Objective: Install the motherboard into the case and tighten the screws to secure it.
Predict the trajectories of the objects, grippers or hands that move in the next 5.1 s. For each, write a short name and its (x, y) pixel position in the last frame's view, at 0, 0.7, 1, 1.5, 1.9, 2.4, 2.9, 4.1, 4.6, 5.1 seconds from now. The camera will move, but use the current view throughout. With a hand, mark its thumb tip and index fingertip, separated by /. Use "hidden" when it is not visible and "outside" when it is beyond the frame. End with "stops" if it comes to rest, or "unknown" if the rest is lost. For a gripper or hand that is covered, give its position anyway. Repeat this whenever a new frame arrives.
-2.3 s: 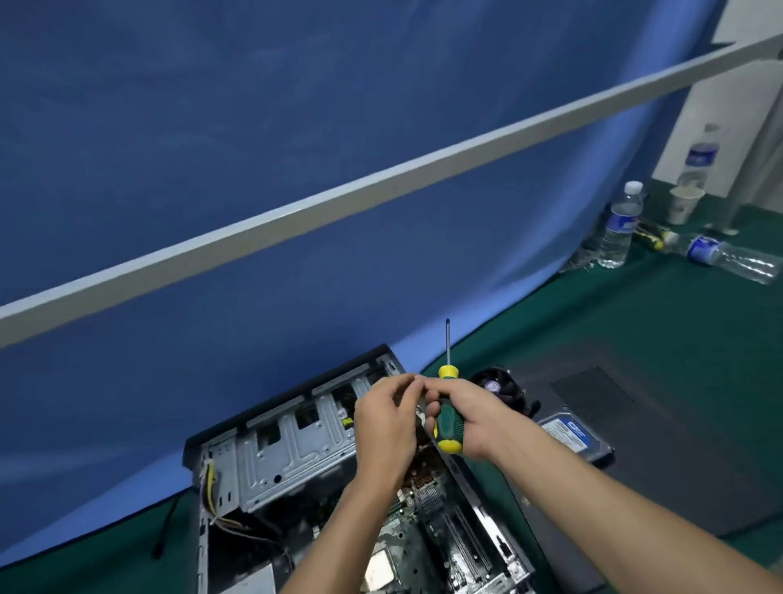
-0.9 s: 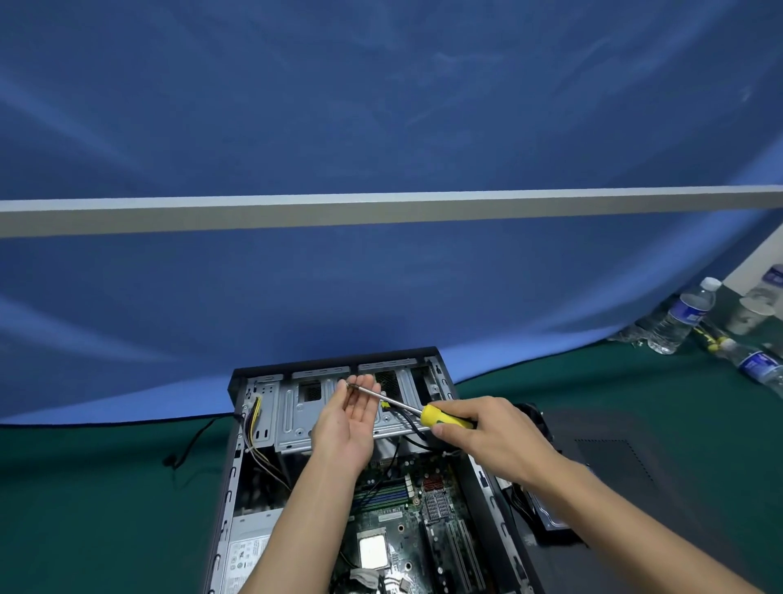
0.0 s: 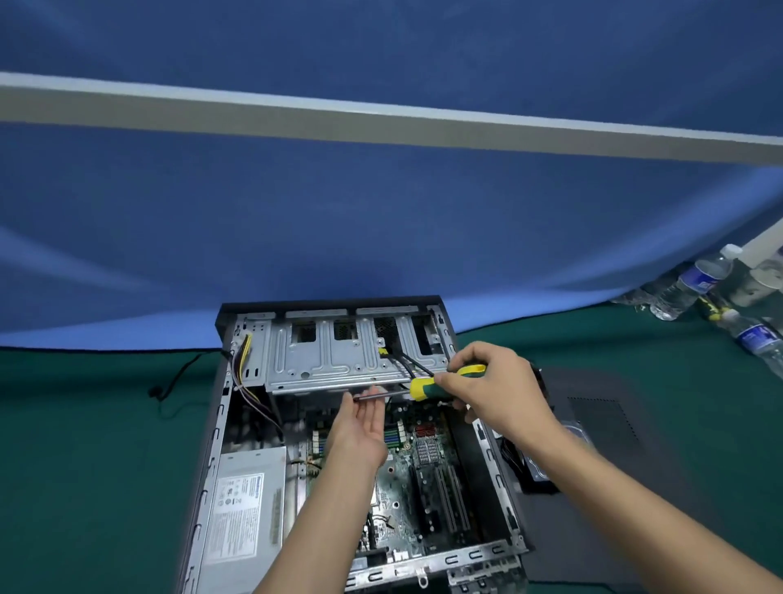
yellow and green screwdriver: (421, 389) (440, 403) (455, 446) (454, 467) (465, 486) (464, 495) (460, 501) (469, 514) (468, 517) (463, 519)
small metal screw: (355, 398) (405, 426) (412, 457) (425, 510) (445, 529) hidden hidden hidden hidden hidden
left hand: (358, 388)/(368, 392) (369, 418)/(401, 436) (373, 434)/(383, 450) (374, 461)/(383, 467) (380, 462)/(390, 470) (382, 461)/(390, 467) (383, 459)/(391, 467) (382, 464)/(386, 476) (384, 463)/(390, 477) (385, 468)/(387, 485)
right hand: (435, 375)/(449, 375) (447, 381)/(460, 374) (454, 421)/(464, 413) (451, 443)/(461, 432) (454, 459)/(464, 447) (450, 466)/(459, 452) (441, 465)/(465, 464) (452, 474)/(467, 468) (458, 488)/(464, 471) (459, 508)/(455, 479)

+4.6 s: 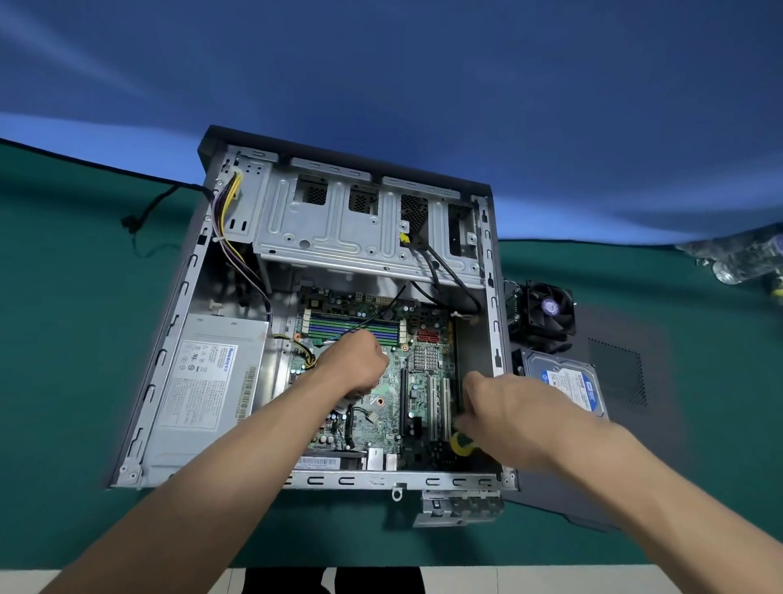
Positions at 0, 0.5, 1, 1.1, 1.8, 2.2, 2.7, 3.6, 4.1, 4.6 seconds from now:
yellow and green screwdriver: (461, 443) (456, 444) (459, 448) (464, 436) (459, 444) (463, 442) (457, 448) (458, 440) (456, 443) (504, 349)
left hand: (377, 360)/(381, 375) (378, 366)/(376, 382) (378, 367)/(374, 385) (378, 366)/(374, 386) (381, 363)/(379, 383) (382, 360)/(377, 381) (381, 361)/(377, 383) (381, 361)/(377, 380) (371, 364)/(369, 380) (389, 347)/(393, 368)
right hand: (460, 413)/(469, 395) (455, 434)/(457, 401) (439, 410)/(457, 389) (445, 439)/(450, 399) (441, 401)/(470, 392) (444, 426)/(465, 396) (441, 424)/(467, 400) (448, 399)/(468, 404) (462, 409)/(475, 408) (511, 355)/(531, 340)

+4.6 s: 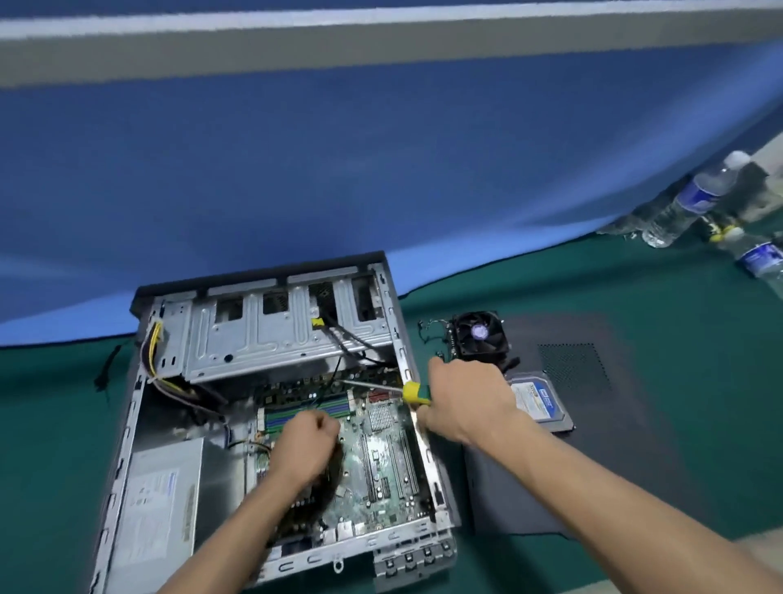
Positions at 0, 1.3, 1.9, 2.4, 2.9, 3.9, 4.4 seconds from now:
yellow and green screwdriver: (412, 393) (414, 367) (414, 363) (417, 360) (458, 336) (411, 323) (391, 347)
small metal screw: hidden hidden hidden hidden (432, 338) (353, 318) (299, 304)
left hand: (330, 420)/(333, 439) (411, 354)/(418, 363) (410, 354)/(418, 365) (411, 354)/(417, 366) (421, 342)/(418, 370) (336, 295)/(354, 302) (303, 293)/(322, 295)
right hand: (418, 398)/(435, 377) (412, 375)/(408, 373) (411, 367)/(416, 375) (410, 362)/(415, 376) (433, 335)/(437, 349) (396, 329)/(396, 319) (378, 344)/(383, 357)

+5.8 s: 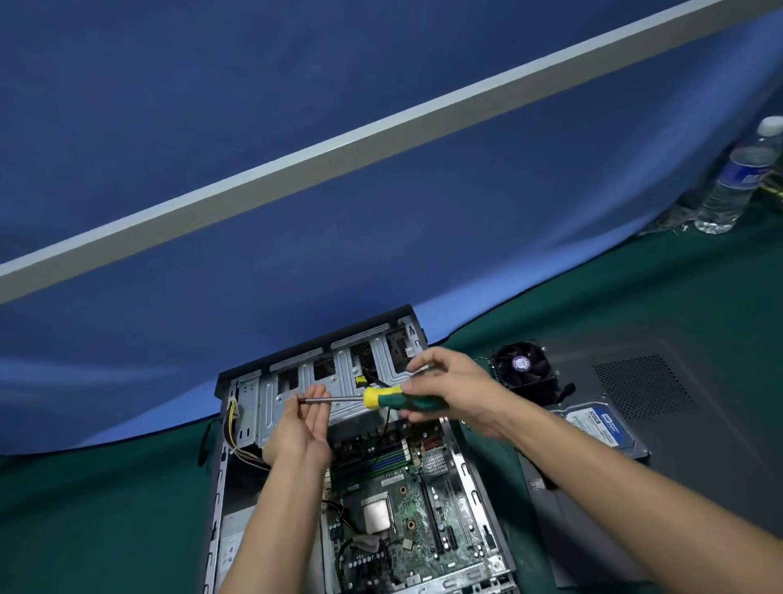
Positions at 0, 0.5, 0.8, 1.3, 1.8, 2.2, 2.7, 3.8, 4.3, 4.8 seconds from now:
yellow and green screwdriver: (374, 398) (327, 423) (318, 438) (335, 442) (339, 472) (334, 482) (321, 483) (290, 475) stops
small metal screw: (300, 400) (284, 425) (266, 443) (272, 458) hidden hidden hidden hidden hidden hidden
left hand: (299, 393)/(316, 391) (282, 419)/(299, 415) (281, 436)/(293, 433) (290, 460)/(305, 462) (264, 466)/(279, 458) (262, 465)/(273, 459) (267, 465)/(278, 459) (265, 466)/(273, 468) stops
right hand: (402, 394)/(407, 378) (349, 417)/(354, 410) (336, 426)/(343, 425) (351, 428)/(358, 427) (351, 455)/(354, 454) (345, 467)/(347, 464) (329, 469)/(330, 466) (261, 441)/(291, 424) (274, 460)/(284, 432) (270, 446)/(289, 432)

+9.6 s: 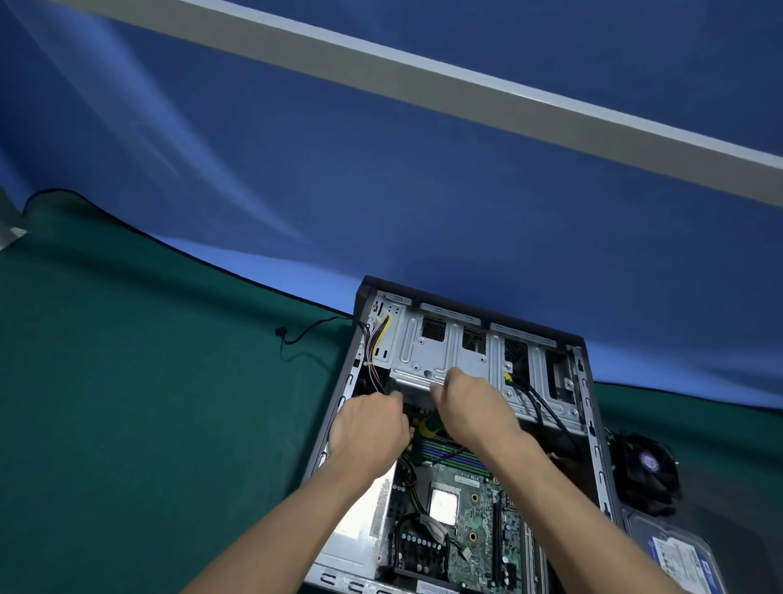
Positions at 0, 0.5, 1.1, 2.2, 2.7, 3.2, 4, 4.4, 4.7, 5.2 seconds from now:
yellow and green screwdriver: (428, 426) (427, 428) (426, 428) hidden hidden (603, 439) (577, 479) (569, 480) stops
left hand: (398, 399)/(391, 407) (395, 400)/(391, 411) (395, 401)/(392, 408) (391, 408)/(389, 415) (384, 409)/(385, 414) (497, 418)/(493, 433) (602, 438)/(607, 465) (597, 438)/(610, 466) (600, 439)/(612, 466) (600, 439)/(616, 466)
right hand: (435, 385)/(444, 384) (431, 384)/(447, 384) (423, 386)/(439, 387) (422, 392)/(427, 382) (474, 463)/(476, 473) (591, 444)/(595, 451) (569, 479)/(565, 479) (560, 484)/(563, 481) (566, 483)/(569, 484) (567, 484)/(572, 482)

